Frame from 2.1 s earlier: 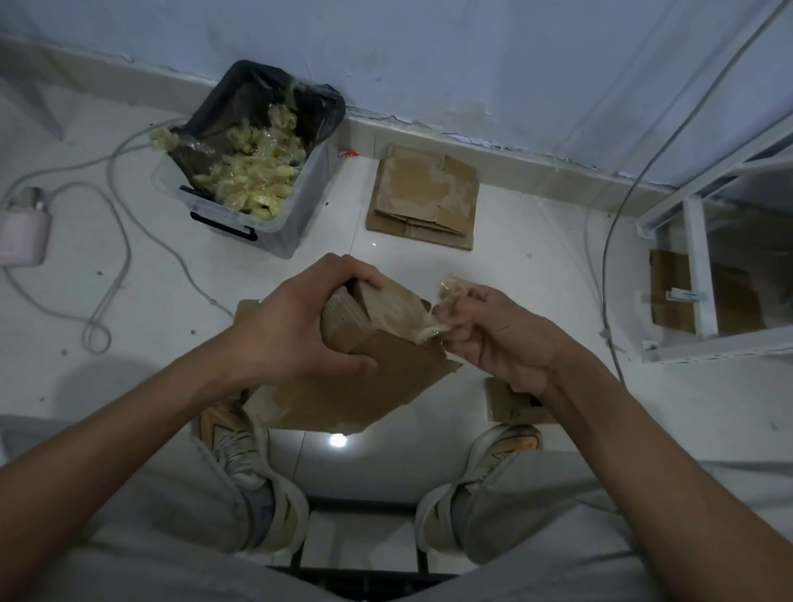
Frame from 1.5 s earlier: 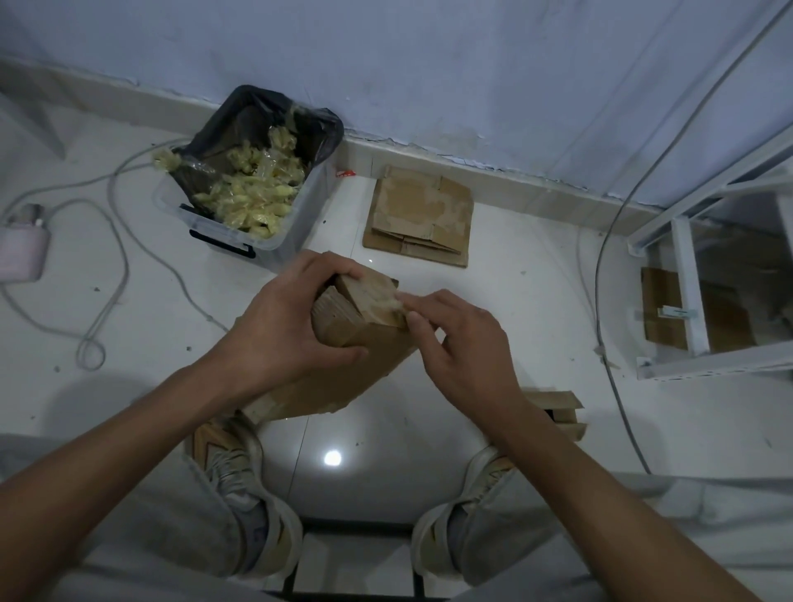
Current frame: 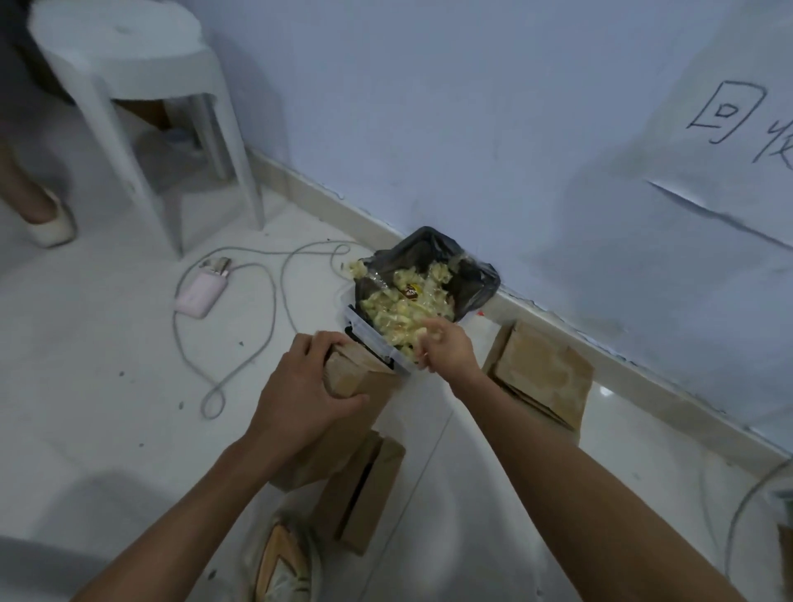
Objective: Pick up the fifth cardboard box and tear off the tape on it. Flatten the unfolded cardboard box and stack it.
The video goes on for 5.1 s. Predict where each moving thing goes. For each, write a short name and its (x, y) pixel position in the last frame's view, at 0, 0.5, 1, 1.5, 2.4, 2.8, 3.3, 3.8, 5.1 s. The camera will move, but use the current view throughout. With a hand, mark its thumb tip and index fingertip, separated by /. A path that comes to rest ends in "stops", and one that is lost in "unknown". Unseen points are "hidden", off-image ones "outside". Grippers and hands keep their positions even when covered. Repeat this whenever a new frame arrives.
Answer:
brown cardboard box: (341, 410) (355, 413) (462, 472) (562, 523) (568, 521) (566, 468) (580, 477) (597, 479) (600, 490)
left hand: (368, 398)/(350, 343) (379, 397)/(356, 343) (471, 391)/(457, 379) (554, 462)/(559, 449) (543, 474)/(496, 450) (530, 471)/(490, 455) (500, 445)/(513, 449) (541, 453)/(535, 441) (549, 522)/(555, 420)
right hand: (430, 339)/(421, 327) (431, 351)/(428, 356) (489, 423)/(476, 420) (620, 531)/(619, 498) (652, 505)/(633, 531) (659, 503)/(621, 496) (710, 513)/(638, 505) (648, 523)/(623, 510) (670, 485)/(614, 502)

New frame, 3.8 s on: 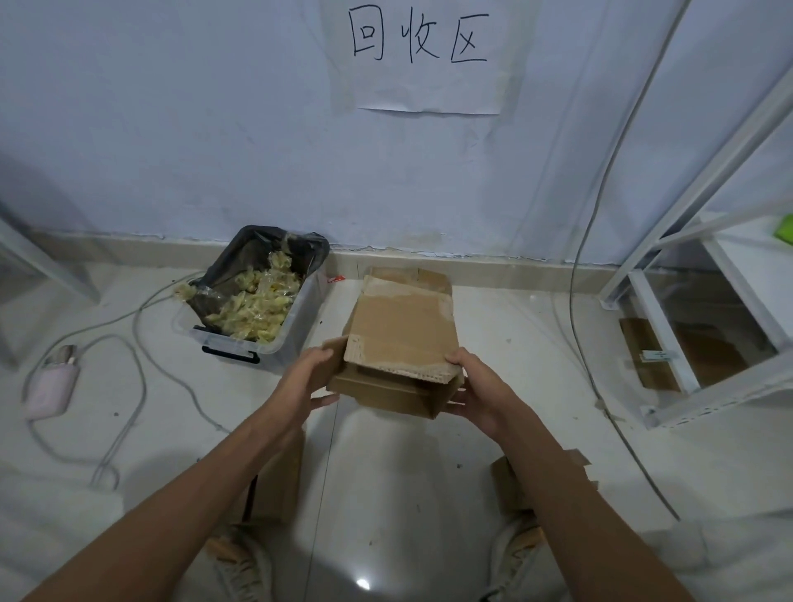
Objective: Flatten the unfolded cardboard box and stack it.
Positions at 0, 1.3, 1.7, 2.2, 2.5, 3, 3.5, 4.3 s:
brown cardboard box: (399, 350) (372, 353) (386, 347) (394, 355) (384, 355) (392, 347) (409, 310) (404, 302)
left hand: (335, 352)/(346, 348) (362, 399)/(339, 323) (366, 396)/(345, 316) (375, 366)/(358, 319) (336, 333)/(352, 342) (344, 332)/(311, 321) (390, 319)/(375, 288) (391, 311)/(379, 288)
right hand: (447, 360)/(438, 363) (392, 320)/(365, 353) (434, 322)/(456, 326) (492, 308)/(464, 326) (440, 341)/(454, 343) (476, 311)/(430, 325) (444, 308)/(458, 299) (427, 312)/(430, 295)

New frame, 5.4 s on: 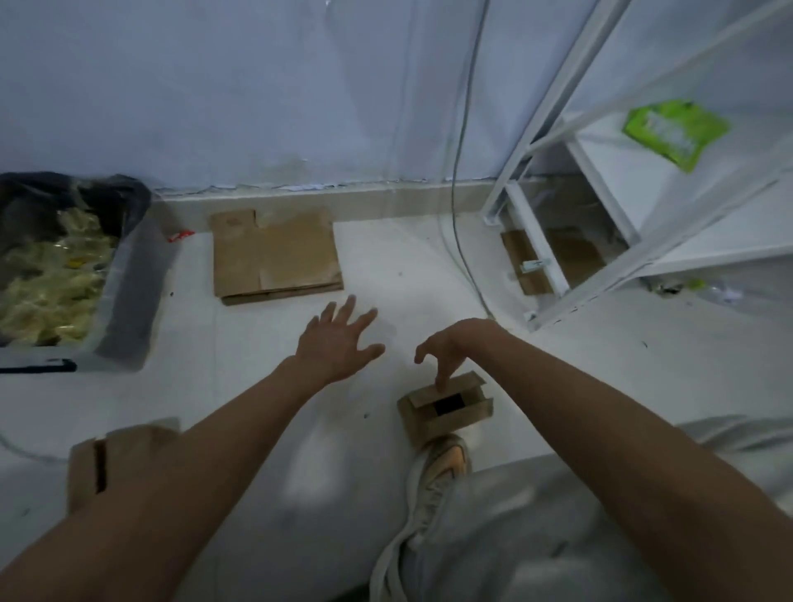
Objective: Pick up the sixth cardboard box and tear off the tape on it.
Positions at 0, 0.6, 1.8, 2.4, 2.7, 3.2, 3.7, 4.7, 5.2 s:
brown cardboard box marked 2-2: (445, 408) (420, 401) (217, 372) (215, 357) (243, 392) (241, 407) (239, 426) (237, 429) (244, 405)
left hand: (383, 345)/(372, 305) (348, 381)/(334, 355) (224, 369)/(152, 342) (230, 421)/(133, 291) (237, 456)/(189, 345) (229, 470)/(199, 357) (222, 495)/(214, 372) (211, 505)/(219, 374) (233, 470)/(196, 367)
right hand: (436, 390)/(420, 353) (413, 363)/(415, 364) (247, 435)/(238, 412) (206, 379)/(248, 346) (228, 362)/(211, 330) (235, 376)/(231, 369) (255, 384)/(252, 394) (268, 392)/(266, 403) (222, 397)/(246, 380)

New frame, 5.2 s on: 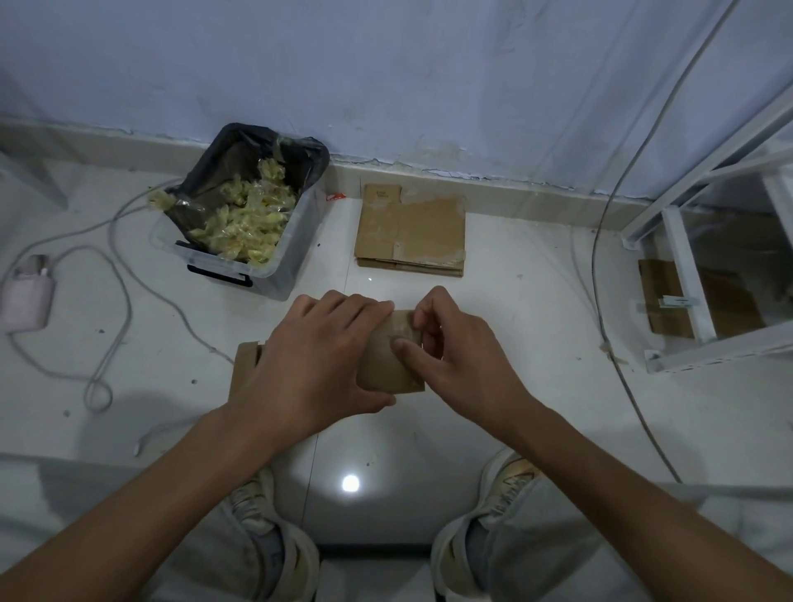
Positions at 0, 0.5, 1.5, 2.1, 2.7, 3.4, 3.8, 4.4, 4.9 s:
brown cardboard box marked 2-2: (387, 354) (385, 350) (391, 340) (382, 385) (401, 413) (428, 409) (417, 417) (384, 402) (384, 406)
left hand: (390, 402)/(380, 310) (392, 394)/(379, 312) (405, 388)/(375, 300) (408, 332)/(402, 312) (356, 373)/(374, 352) (391, 340)/(392, 341) (405, 338)/(401, 338) (390, 329)/(374, 344) (387, 367)/(376, 363)
right hand: (397, 340)/(419, 332) (406, 329)/(421, 337) (416, 315)/(438, 339) (418, 324)/(437, 357) (416, 340)/(433, 356) (426, 322)/(437, 331) (419, 329)/(431, 333) (413, 333)/(422, 335) (424, 338)/(442, 351)

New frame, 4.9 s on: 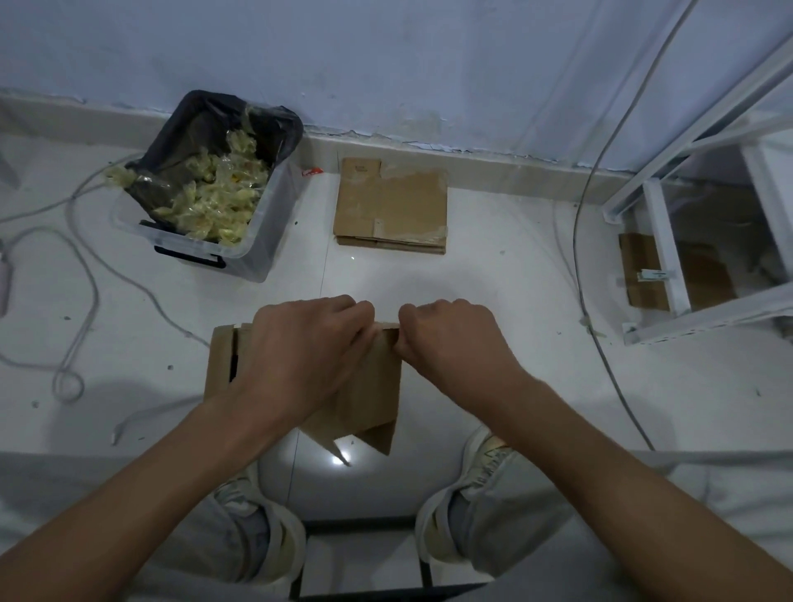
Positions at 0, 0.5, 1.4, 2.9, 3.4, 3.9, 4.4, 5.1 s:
brown cardboard box marked 2-2: (359, 387) (333, 388) (371, 351) (373, 314) (359, 293) (378, 327) (389, 406) (363, 336)
crumpled clear packing tape: (385, 324) (365, 314) (379, 295) (406, 308) (401, 279) (424, 297) (435, 356) (422, 288)
left hand: (362, 348)/(350, 344) (350, 311)/(344, 331) (390, 381)/(358, 278) (396, 382)/(373, 279) (374, 354)/(360, 270) (383, 373)/(390, 294) (395, 408)/(419, 356) (373, 386)/(384, 322)
right hand: (399, 317)/(418, 329) (383, 317)/(383, 323) (399, 295)/(399, 312) (416, 266)/(400, 308) (403, 254)/(394, 301) (416, 317)/(426, 342) (430, 352)/(443, 376) (443, 275)/(432, 287)

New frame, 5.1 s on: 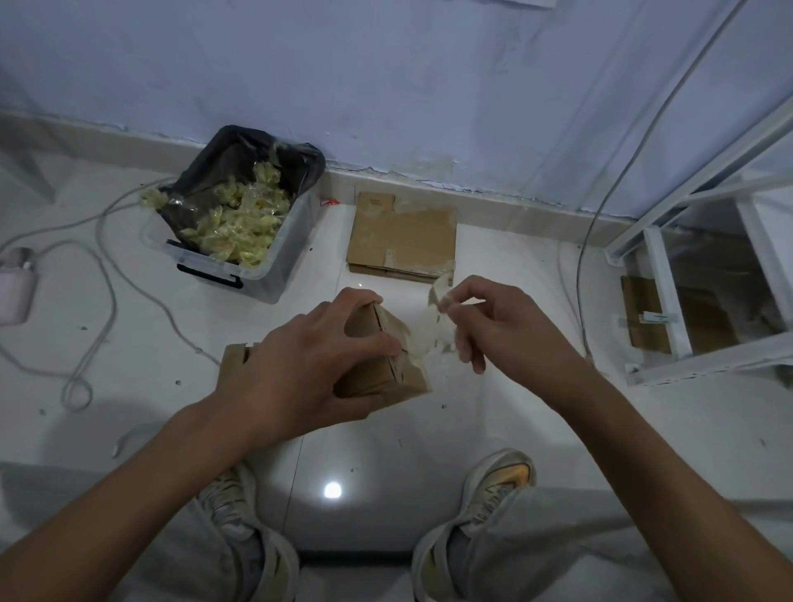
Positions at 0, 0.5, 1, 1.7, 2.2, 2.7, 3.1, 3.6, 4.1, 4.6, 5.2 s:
brown cardboard box marked 2-2: (378, 360) (381, 362) (369, 345) (380, 340) (379, 339) (380, 336) (384, 339) (386, 336) (361, 404) (392, 439) (415, 453)
crumpled clear packing tape: (435, 318) (430, 336) (415, 326) (429, 319) (421, 321) (419, 309) (421, 319) (439, 317) (411, 352) (395, 345) (397, 350)
left hand: (385, 409)/(398, 348) (392, 410)/(399, 354) (375, 395)/(386, 333) (377, 392)/(393, 334) (369, 397)/(389, 334) (367, 391)/(389, 327) (371, 396)/(389, 336) (385, 387)/(367, 325) (389, 381)/(388, 317) (397, 358)/(386, 355) (379, 345)/(362, 370)
right hand: (455, 307)/(445, 317) (462, 325)/(431, 324) (432, 340)/(433, 333) (447, 300)/(450, 301) (428, 308)/(417, 297) (428, 303)/(433, 310) (420, 313)/(423, 319) (444, 311)/(446, 318) (404, 348)/(404, 351) (395, 332)/(398, 338) (390, 358)/(388, 376)

